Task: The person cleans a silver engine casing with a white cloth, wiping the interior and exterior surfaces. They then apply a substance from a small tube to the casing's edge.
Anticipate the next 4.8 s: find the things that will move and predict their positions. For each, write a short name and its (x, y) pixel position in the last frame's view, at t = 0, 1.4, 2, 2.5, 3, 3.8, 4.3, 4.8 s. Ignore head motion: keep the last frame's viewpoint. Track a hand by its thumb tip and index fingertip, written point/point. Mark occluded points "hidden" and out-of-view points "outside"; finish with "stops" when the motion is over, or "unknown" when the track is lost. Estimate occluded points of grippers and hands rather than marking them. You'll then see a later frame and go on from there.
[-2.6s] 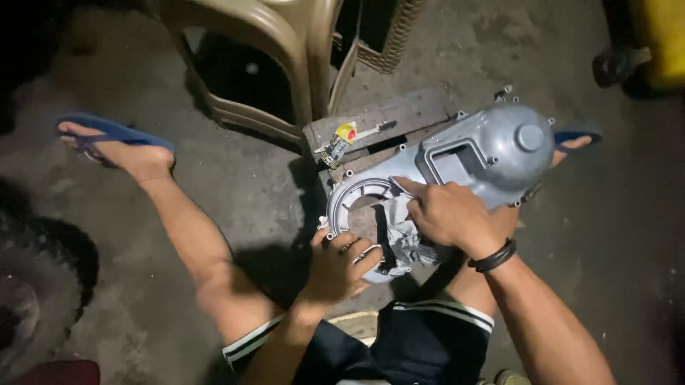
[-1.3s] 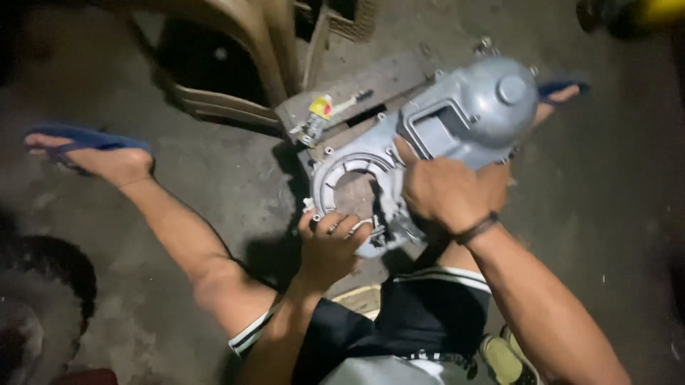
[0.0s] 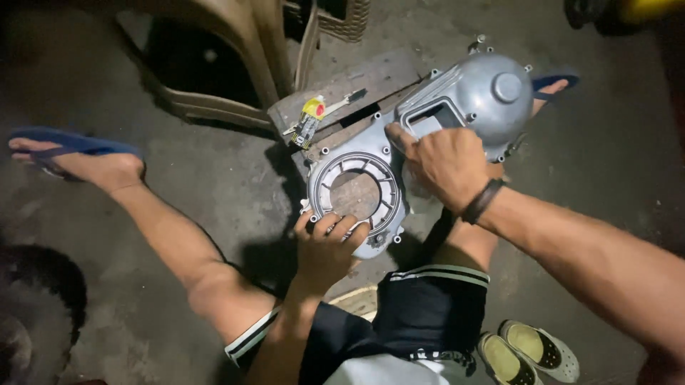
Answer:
silver engine casing: (417, 148) (433, 155) (428, 155) (417, 147) (428, 148) stops
white cloth: (420, 184) (446, 230) (447, 223) (445, 227) (446, 220) (480, 190) (438, 201) (438, 229)
left hand: (354, 240)/(366, 224) (382, 255)/(370, 223) (377, 261)/(363, 228) (337, 249)/(352, 221) (377, 250)/(367, 216) (383, 251)/(367, 219) stops
right hand: (420, 152)/(397, 132) (487, 229)/(466, 210) (488, 222)/(475, 228) (457, 210)/(454, 200) (458, 204)/(460, 198) (431, 203)/(431, 196) (440, 192)/(441, 186) (440, 197)/(443, 198)

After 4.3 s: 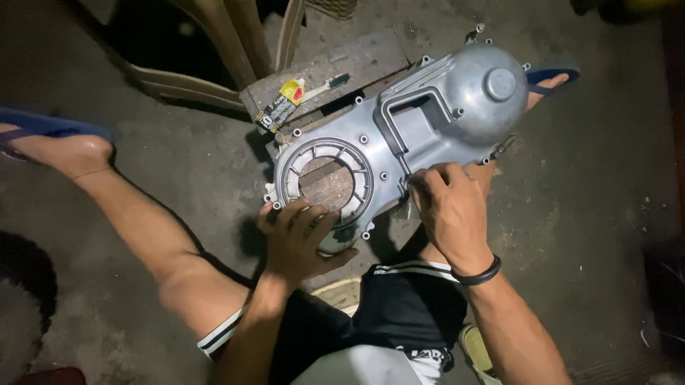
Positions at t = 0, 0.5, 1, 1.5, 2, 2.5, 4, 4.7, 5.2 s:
white cloth: (413, 195) (412, 224) (401, 217) (406, 222) (398, 219) (397, 220) (398, 220) (389, 218) (386, 218)
right hand: (416, 185)/(417, 179) (415, 191)/(418, 191) (399, 182)/(416, 187) (406, 192)/(425, 197) (393, 176)/(413, 180) (402, 185)/(417, 190) (411, 187)/(425, 189) (392, 185)/(409, 194) (388, 178)/(400, 186)

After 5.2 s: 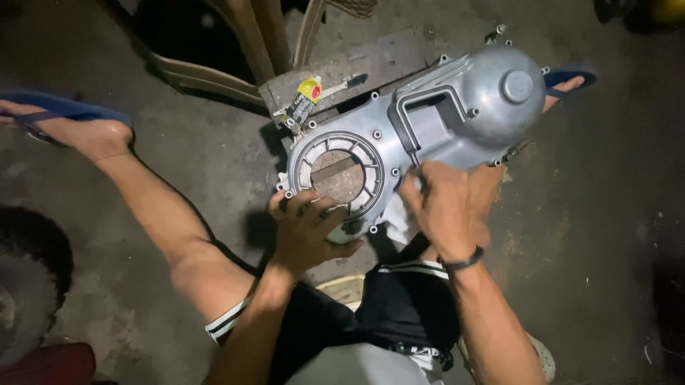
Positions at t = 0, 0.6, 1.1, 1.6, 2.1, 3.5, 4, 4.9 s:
silver engine casing: (417, 135) (419, 135) (415, 136) (411, 132) (413, 131) (448, 104) (439, 105) (437, 104)
white cloth: (397, 216) (391, 225) (385, 242) (389, 229) (379, 226) (484, 177) (429, 192) (469, 188)
left hand: (361, 240)/(345, 212) (359, 237)/(348, 211) (363, 242)/(345, 208) (360, 238)/(340, 204) (364, 241)/(342, 201) (378, 219)/(341, 180) (376, 218)/(336, 176) (365, 210)/(331, 171)
right hand: (401, 177)/(412, 184) (390, 194)/(393, 193) (377, 219)/(378, 214) (383, 207)/(391, 206) (389, 200)/(396, 204) (431, 167)/(435, 173) (450, 158)/(452, 156) (517, 163)/(531, 137)

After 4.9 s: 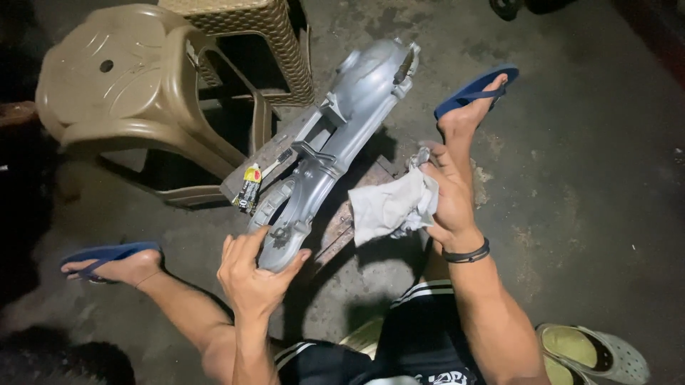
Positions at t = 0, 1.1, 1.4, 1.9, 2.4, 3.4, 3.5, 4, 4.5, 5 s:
white cloth: (396, 203) (381, 122) (375, 150) (362, 173) (366, 162) (355, 188) (356, 187) (397, 115) (327, 216) (324, 226)
right hand: (423, 169)/(423, 145) (388, 106)/(379, 102) (356, 142)/(351, 138) (367, 129)/(373, 130) (366, 126)/(373, 123) (352, 163)/(351, 161) (351, 162)/(354, 157) (390, 110)/(394, 104) (331, 190)/(329, 190) (314, 211)/(314, 209)

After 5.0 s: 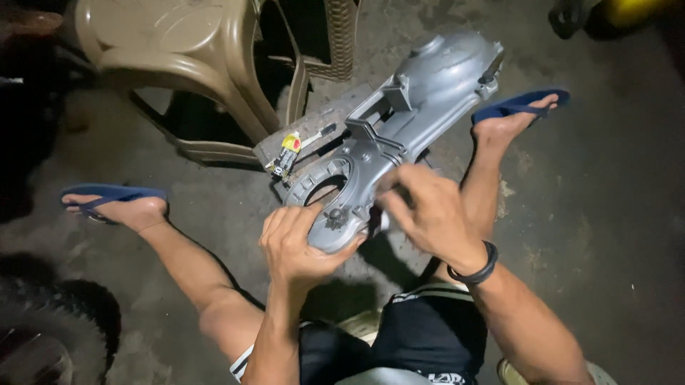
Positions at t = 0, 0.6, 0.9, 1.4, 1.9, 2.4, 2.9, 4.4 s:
white cloth: (391, 209) (380, 231) (379, 235) (375, 225) (371, 215) (388, 243) (388, 242) (400, 248)
right hand: (382, 191)/(383, 189) (384, 201)/(385, 202) (381, 214)/(380, 214) (369, 203)/(366, 205) (378, 203)/(375, 202) (378, 216)/(374, 212) (380, 219)/(380, 215) (391, 223)/(385, 213)

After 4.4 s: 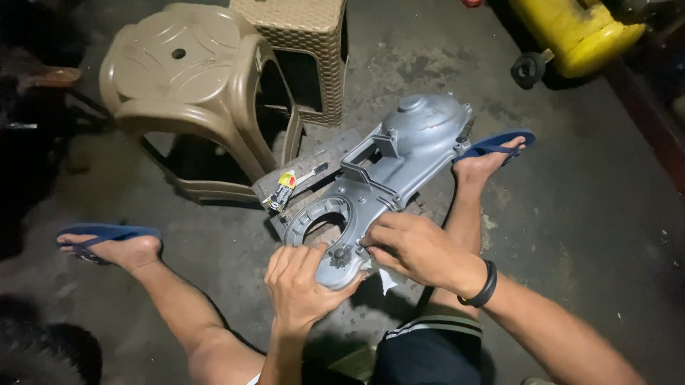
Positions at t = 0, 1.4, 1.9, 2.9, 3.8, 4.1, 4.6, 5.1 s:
silver engine casing: (379, 184) (368, 195) (368, 192) (368, 200) stops
white cloth: (386, 277) (376, 261) (379, 280) (395, 253) (368, 265) (369, 265) stops
left hand: (361, 271)/(326, 243) (362, 286)/(329, 257) (363, 285)/(331, 259) (359, 290)/(332, 263) (349, 286)/(334, 265) stops
right hand: (377, 254)/(371, 245) (364, 238)/(365, 238) (360, 254)/(354, 240) (407, 220)/(403, 211) (369, 249)/(363, 238) (364, 233)/(369, 229) (365, 234)/(372, 229) (367, 232)/(373, 224)

